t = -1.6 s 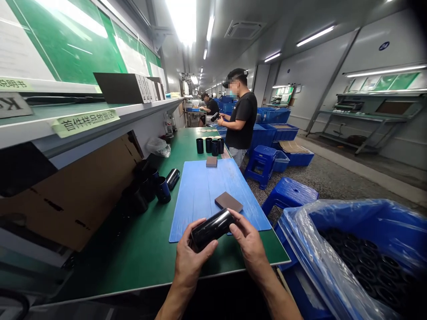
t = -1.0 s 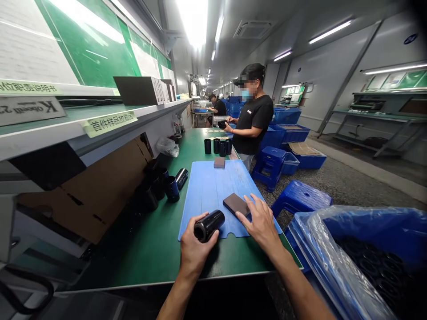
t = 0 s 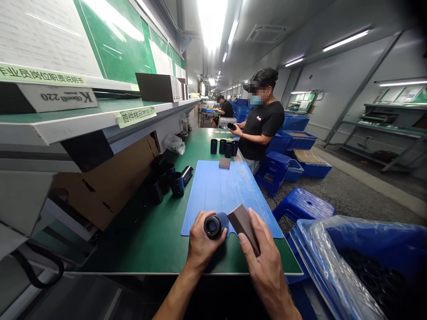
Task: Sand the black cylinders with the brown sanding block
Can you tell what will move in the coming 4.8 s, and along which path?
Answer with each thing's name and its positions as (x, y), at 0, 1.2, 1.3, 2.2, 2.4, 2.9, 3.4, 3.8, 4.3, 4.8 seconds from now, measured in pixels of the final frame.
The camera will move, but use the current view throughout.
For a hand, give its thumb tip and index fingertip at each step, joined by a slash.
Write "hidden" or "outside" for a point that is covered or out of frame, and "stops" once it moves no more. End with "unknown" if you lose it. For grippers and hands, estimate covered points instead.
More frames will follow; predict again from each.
brown sanding block: (244, 228) (232, 237) (217, 214) (223, 191) (256, 205) (234, 232) (215, 209) (230, 233) (231, 237) hidden
left hand: (224, 229)/(217, 215) (218, 226)/(222, 220) (216, 224)/(220, 219) (223, 228)/(219, 217) (224, 230)/(219, 217) (225, 230)/(220, 214) (215, 223)/(218, 215) (217, 225)/(220, 215) (217, 225)/(220, 215) (227, 229)/(220, 214)
right hand: (244, 235)/(250, 210) (226, 239)/(217, 217) (226, 237)/(217, 215) (226, 204)/(224, 186) (266, 199)/(263, 188) (236, 248)/(232, 223) (224, 241)/(214, 218) (225, 242)/(214, 219) (222, 239)/(211, 217) unknown

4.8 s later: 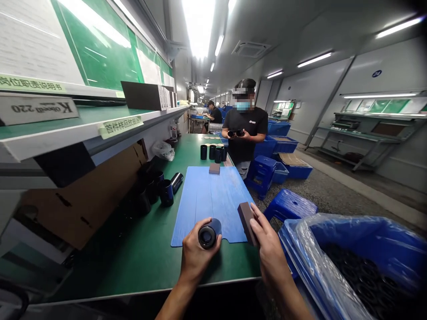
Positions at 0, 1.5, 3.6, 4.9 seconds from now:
left hand: (218, 236)/(211, 222) (209, 237)/(211, 227) stops

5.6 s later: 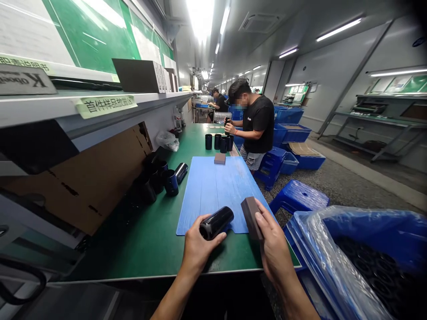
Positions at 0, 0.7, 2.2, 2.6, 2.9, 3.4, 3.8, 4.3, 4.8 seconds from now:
brown sanding block: (252, 219) (234, 227) hidden (210, 210) (223, 188) (231, 227) (229, 229) (226, 231) (222, 233)
left hand: (224, 233)/(213, 217) (223, 234)/(214, 214) (216, 226)/(217, 216) (216, 226)/(217, 214) (222, 231)/(216, 214) (223, 230)/(216, 216) (220, 228)/(219, 216) stops
right hand: (257, 214)/(255, 200) (235, 232)/(235, 209) (217, 232)/(207, 213) (218, 235)/(210, 215) (226, 200)/(223, 183) (232, 236)/(231, 213) (222, 231)/(215, 209) (224, 229)/(216, 210) (222, 232)/(215, 211)

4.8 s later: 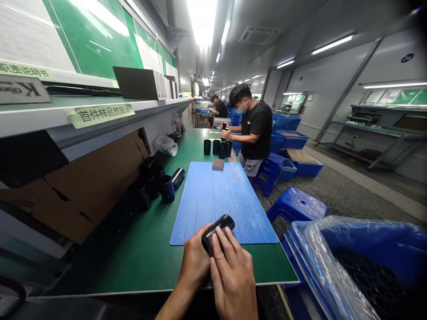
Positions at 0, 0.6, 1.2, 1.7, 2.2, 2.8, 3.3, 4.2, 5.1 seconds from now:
glossy black cylinder: (218, 232) (215, 226) (208, 230) (217, 228) stops
brown sanding block: (217, 242) (215, 232) (213, 223) (255, 194) (241, 229) (248, 227) hidden hidden (252, 217)
right hand: (216, 240)/(210, 218) (216, 240)/(209, 220) (219, 239)/(211, 218) (252, 195)/(253, 180) (239, 231)/(242, 211) (250, 235)/(250, 216) (217, 245)/(210, 224) (217, 241)/(209, 221) (252, 216)/(254, 202)

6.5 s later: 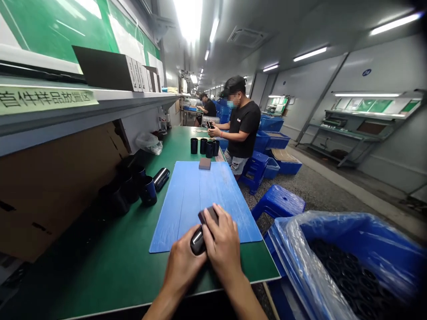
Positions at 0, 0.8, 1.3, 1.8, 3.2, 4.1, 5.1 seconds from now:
glossy black cylinder: (202, 238) (210, 233) stops
brown sanding block: (208, 218) (244, 222) hidden hidden hidden (216, 214) (215, 233)
right hand: (215, 239)/(209, 220) (249, 219)/(247, 207) (213, 247)/(206, 226) (213, 247)/(204, 227) (222, 235)/(214, 217) (220, 230)/(215, 211) (222, 249)/(219, 224)

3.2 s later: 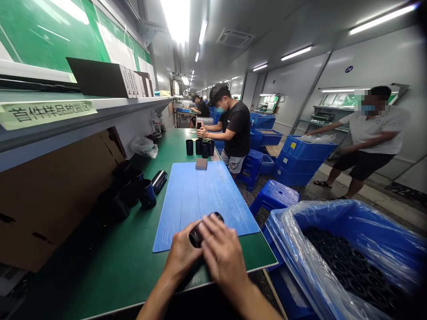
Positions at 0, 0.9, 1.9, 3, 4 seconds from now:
brown sanding block: hidden (213, 211) (212, 228) hidden (229, 210)
right hand: (218, 227)/(210, 211) (216, 223)/(210, 206) (219, 239)/(214, 217) (216, 242)/(208, 220) (228, 219)/(224, 204)

